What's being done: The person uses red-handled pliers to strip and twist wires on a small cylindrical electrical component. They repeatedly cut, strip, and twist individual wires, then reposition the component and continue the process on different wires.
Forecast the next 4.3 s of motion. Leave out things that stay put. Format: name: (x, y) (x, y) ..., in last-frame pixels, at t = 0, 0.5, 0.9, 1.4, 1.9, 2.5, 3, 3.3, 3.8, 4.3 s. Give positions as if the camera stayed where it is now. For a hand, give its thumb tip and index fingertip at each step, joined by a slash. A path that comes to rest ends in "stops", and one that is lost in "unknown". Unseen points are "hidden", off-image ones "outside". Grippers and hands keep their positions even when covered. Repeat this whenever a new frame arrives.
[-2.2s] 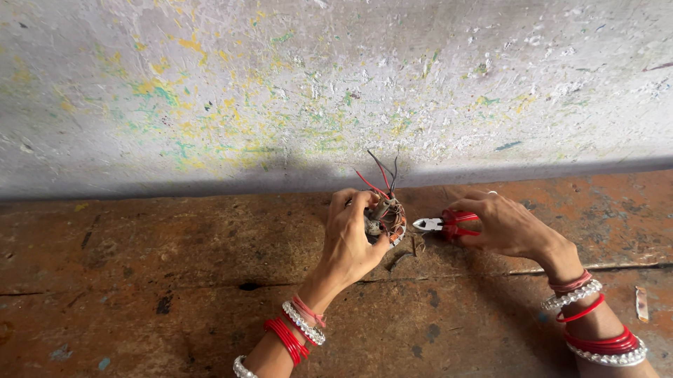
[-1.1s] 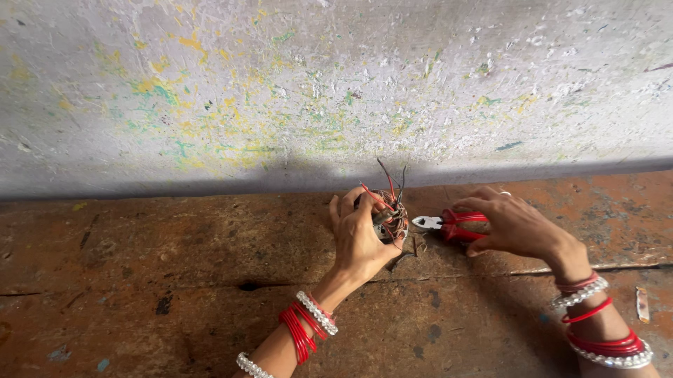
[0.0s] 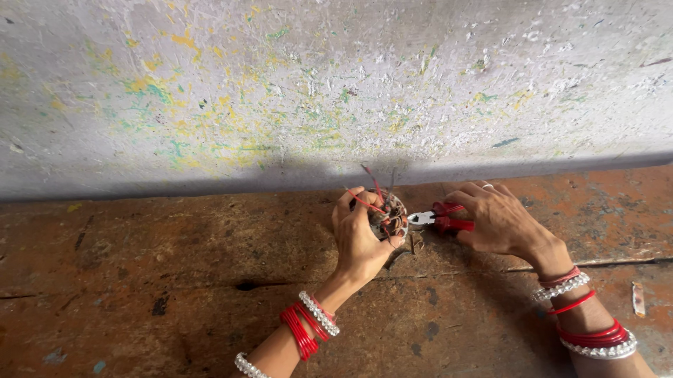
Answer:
red-handled pliers: (447, 217) (458, 205) stops
left hand: (401, 235)/(382, 209) (403, 245)/(382, 202) (402, 247)/(380, 197) (403, 245)/(387, 204) (401, 247)/(385, 212) (398, 241)/(386, 211) (398, 243)/(386, 217) (398, 243)/(386, 215) (401, 240)/(391, 200) (396, 243)/(385, 222)
right hand: (457, 234)/(437, 197) (403, 224)/(395, 198) (405, 217)/(398, 199) (401, 223)/(396, 214) (432, 216)/(417, 205) (418, 223)/(407, 209) (414, 223)/(408, 208) (417, 232)/(401, 212) (416, 232)/(400, 221) (422, 222)/(411, 206)

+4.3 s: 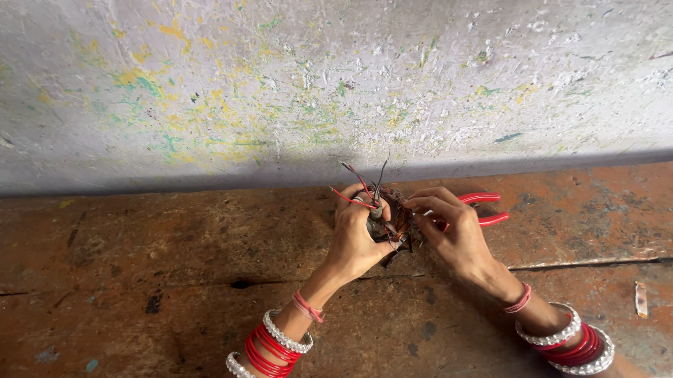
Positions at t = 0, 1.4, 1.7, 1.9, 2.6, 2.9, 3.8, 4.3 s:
left hand: (395, 241)/(383, 221) (386, 223)/(371, 213) (387, 226)/(373, 215) (386, 225)/(374, 213) (386, 226)/(371, 215) (383, 227)/(368, 214) (399, 241)/(393, 231) (395, 233)/(392, 225)
right hand: (421, 221)/(410, 204) (400, 247)/(398, 228) (398, 248)/(397, 234) (400, 244)/(398, 234) (409, 217)/(405, 229) (422, 215)/(409, 208) (411, 242)/(399, 226) (415, 234)/(411, 224)

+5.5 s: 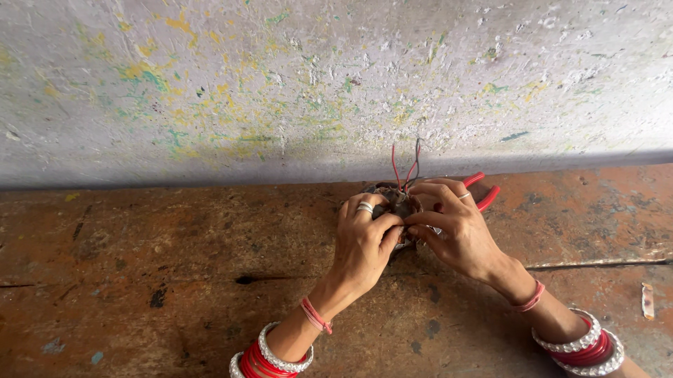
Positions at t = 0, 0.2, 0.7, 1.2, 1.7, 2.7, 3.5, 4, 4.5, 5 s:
red-handled pliers: (473, 194) (473, 194) (473, 194) (473, 194) (473, 194) (473, 194) (473, 194) (473, 194) (451, 213) (457, 216)
left hand: (400, 229)/(396, 222) (402, 230)/(398, 223) (409, 242)/(399, 229) (413, 242)/(401, 232) (411, 243)/(399, 235) (408, 245)/(395, 231) (415, 248)/(393, 219) (414, 245)/(392, 223) (407, 246)/(386, 224) (390, 246)/(378, 224)
right hand: (415, 234)/(408, 221) (417, 231)/(410, 221) (421, 229)/(416, 216) (429, 230)/(426, 229) (476, 180)/(468, 180) (424, 234)/(421, 222) (423, 228)/(425, 221) (425, 222)/(427, 217) (437, 219)/(430, 197) (482, 217)/(444, 183)

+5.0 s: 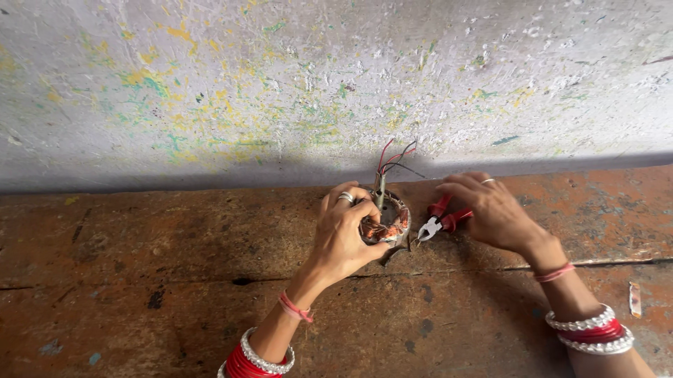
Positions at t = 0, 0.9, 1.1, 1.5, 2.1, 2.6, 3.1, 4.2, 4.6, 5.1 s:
red-handled pliers: (446, 215) (441, 208) (441, 208) (438, 216) (422, 220) (433, 209) (423, 206) (405, 222) (397, 227) (400, 230)
left hand: (384, 247)/(372, 226) (389, 255)/(391, 222) (410, 258)/(404, 232) (399, 256)/(396, 251) (363, 255)/(373, 240) (386, 245)/(374, 222) (391, 241)/(376, 212) (375, 244)/(371, 242) (378, 243)/(374, 237) (379, 238)/(378, 236)
right hand: (473, 219)/(436, 185) (454, 205)/(455, 185) (457, 204)/(449, 181) (450, 214)/(443, 184) (438, 220)/(426, 185) (439, 209)/(436, 178) (440, 218)/(432, 186) (422, 212)/(420, 190) (428, 223)/(414, 192) (429, 220)/(421, 198)

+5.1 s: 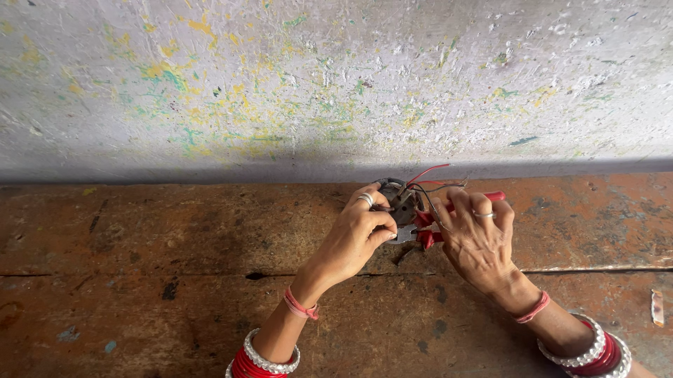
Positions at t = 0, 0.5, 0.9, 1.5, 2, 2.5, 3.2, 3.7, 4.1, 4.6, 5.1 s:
red-handled pliers: (427, 228) (432, 228) (441, 218) (451, 209) (451, 210) (452, 210) (447, 219) (447, 228) (446, 244) stops
left hand: (394, 236)/(392, 234) (399, 264)/(386, 182) (407, 245)/(390, 178) (405, 240)/(383, 199) (402, 232)/(398, 236) (397, 233)/(401, 230) (401, 229)/(399, 231) (398, 226)/(398, 229) (397, 219)/(393, 221) (362, 217)/(365, 203) (386, 218)/(384, 213)
right hand: (444, 219)/(437, 197) (434, 227)/(442, 214) (441, 230)/(433, 207) (451, 211)/(448, 187) (457, 216)/(448, 184) (454, 211)/(446, 180) (451, 217)/(444, 189) (438, 226)/(448, 211) (439, 235)/(447, 221) (460, 233)/(428, 209) (458, 236)/(431, 209)

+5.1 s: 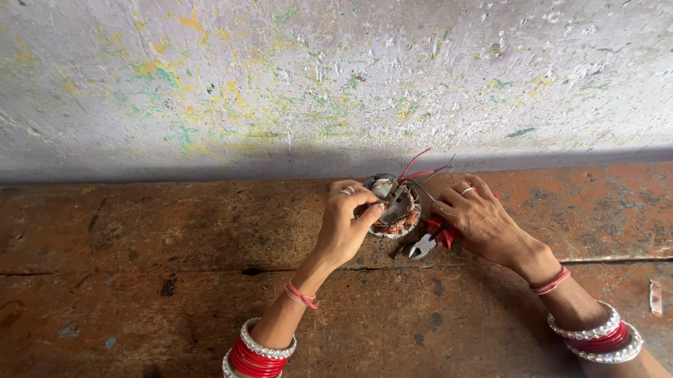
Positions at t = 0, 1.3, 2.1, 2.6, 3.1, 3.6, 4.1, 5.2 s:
round motor stator with wires: (392, 207) (388, 207) (387, 224) (386, 226) (385, 221) (382, 228) (376, 229) (384, 230)
red-handled pliers: (442, 233) (459, 237) stops
left hand: (382, 212)/(380, 207) (378, 207)/(373, 180) (391, 205)/(388, 193) (398, 212)/(391, 200) (385, 198)/(384, 190) (367, 178)/(379, 181) (364, 186)/(370, 189) (366, 179)/(374, 191)
right hand: (454, 229)/(427, 202) (416, 214)/(404, 201) (407, 223)/(401, 207) (402, 237)/(389, 224) (419, 206)/(415, 197) (400, 220)/(396, 207) (372, 242)/(372, 208) (399, 220)/(401, 204)

